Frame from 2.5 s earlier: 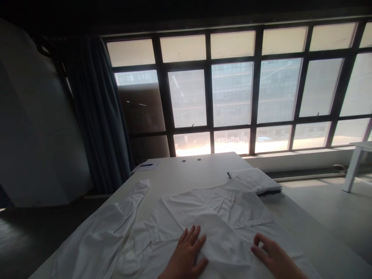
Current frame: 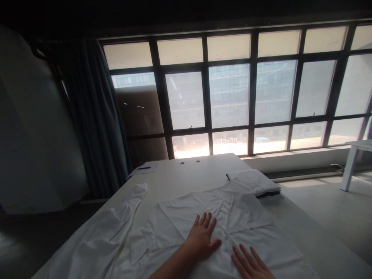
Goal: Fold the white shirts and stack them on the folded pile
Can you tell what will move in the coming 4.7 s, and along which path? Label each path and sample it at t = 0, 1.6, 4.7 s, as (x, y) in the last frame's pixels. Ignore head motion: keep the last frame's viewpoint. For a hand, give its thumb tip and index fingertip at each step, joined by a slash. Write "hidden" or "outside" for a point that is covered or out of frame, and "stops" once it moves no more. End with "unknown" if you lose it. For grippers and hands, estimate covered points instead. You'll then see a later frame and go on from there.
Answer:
left hand: (220, 242)/(217, 219) (183, 209)/(182, 200) (145, 242)/(141, 254)
right hand: outside/(230, 258) outside/(219, 269) (268, 224)/(268, 229)

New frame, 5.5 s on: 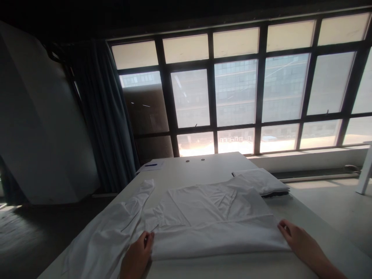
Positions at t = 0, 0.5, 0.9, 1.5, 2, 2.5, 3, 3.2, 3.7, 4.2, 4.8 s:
left hand: (151, 234)/(151, 242) (151, 235)/(150, 247) (157, 232)/(157, 233) (202, 223)/(200, 226) (200, 222)/(199, 227) (201, 222)/(199, 225) (200, 221)/(198, 226) (199, 221)/(199, 225) (197, 221)/(197, 226) (211, 235)/(213, 227) (202, 245)/(201, 223)
right hand: (280, 227)/(281, 232) (281, 228)/(280, 230) (281, 227)/(280, 226) (277, 226)/(275, 224) (275, 225)/(274, 225) (277, 225)/(276, 225) (276, 224)/(275, 224) (275, 223)/(274, 224) (276, 223)/(272, 222) (277, 223)/(272, 222) (224, 244)/(222, 225)

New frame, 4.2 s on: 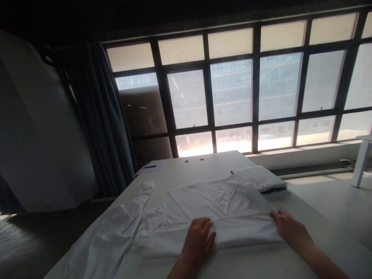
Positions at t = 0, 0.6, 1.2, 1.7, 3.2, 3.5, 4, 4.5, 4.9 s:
white shirt: (209, 216) (211, 225) (211, 225) (215, 246) (217, 246) (219, 251) (218, 249) (219, 248) (217, 258)
left hand: (212, 232)/(214, 225) (203, 242)/(202, 221) (166, 250)/(168, 232) (153, 269)/(154, 265) (153, 267)/(148, 272) (155, 267)/(153, 263) outside/(216, 264) unknown
right hand: (276, 217)/(271, 217) (225, 240)/(222, 222) (268, 240)/(263, 224) (278, 235)/(282, 237) unknown

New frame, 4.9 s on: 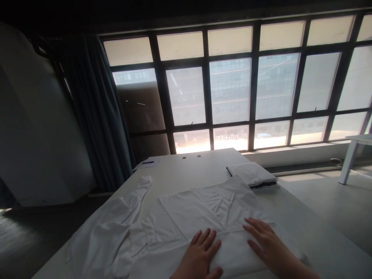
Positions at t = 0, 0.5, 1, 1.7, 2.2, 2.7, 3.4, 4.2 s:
white shirt: (208, 229) (208, 229) (208, 229) (207, 239) (208, 234) (209, 238) stops
left hand: (220, 276)/(222, 242) (173, 246)/(175, 227) (159, 238)/(161, 232) (167, 215)/(163, 214) (165, 201)/(160, 203) (155, 240)/(158, 232) (199, 234)/(201, 235) (200, 240)/(204, 241)
right hand: (251, 240)/(244, 226) (261, 239)/(254, 220) (258, 230)/(267, 235) (240, 197)/(240, 197) (243, 185)/(240, 185) (258, 219)/(256, 220) (265, 213)/(259, 210) (270, 224)/(262, 221)

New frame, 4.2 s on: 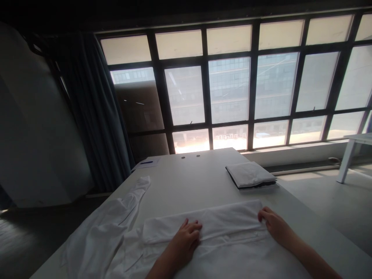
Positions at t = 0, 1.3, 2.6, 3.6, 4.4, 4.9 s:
left hand: (199, 241)/(203, 243) (188, 240)/(183, 220) (181, 224)/(182, 213) (156, 234)/(150, 221) (196, 252)/(194, 252) (192, 252)/(187, 226)
right hand: (269, 225)/(261, 222) (236, 212)/(239, 201) (238, 214)/(233, 205) (263, 213)/(263, 204) (241, 220)/(243, 224) (226, 239)/(221, 219)

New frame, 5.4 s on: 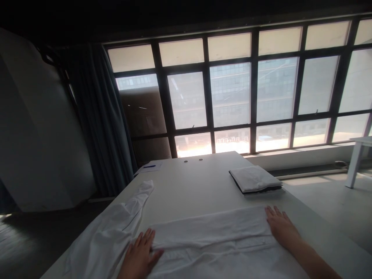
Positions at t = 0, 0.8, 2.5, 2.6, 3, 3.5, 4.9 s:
white shirt: (211, 247) (233, 247) (253, 241) stops
left hand: (161, 250)/(154, 232) (162, 238)/(158, 237) (212, 208)/(214, 214) (214, 210)/(216, 216) (200, 210)/(201, 209) (201, 211)/(200, 217) (201, 214)/(202, 217)
right hand: (265, 219)/(261, 209) (243, 238)/(246, 236) unknown

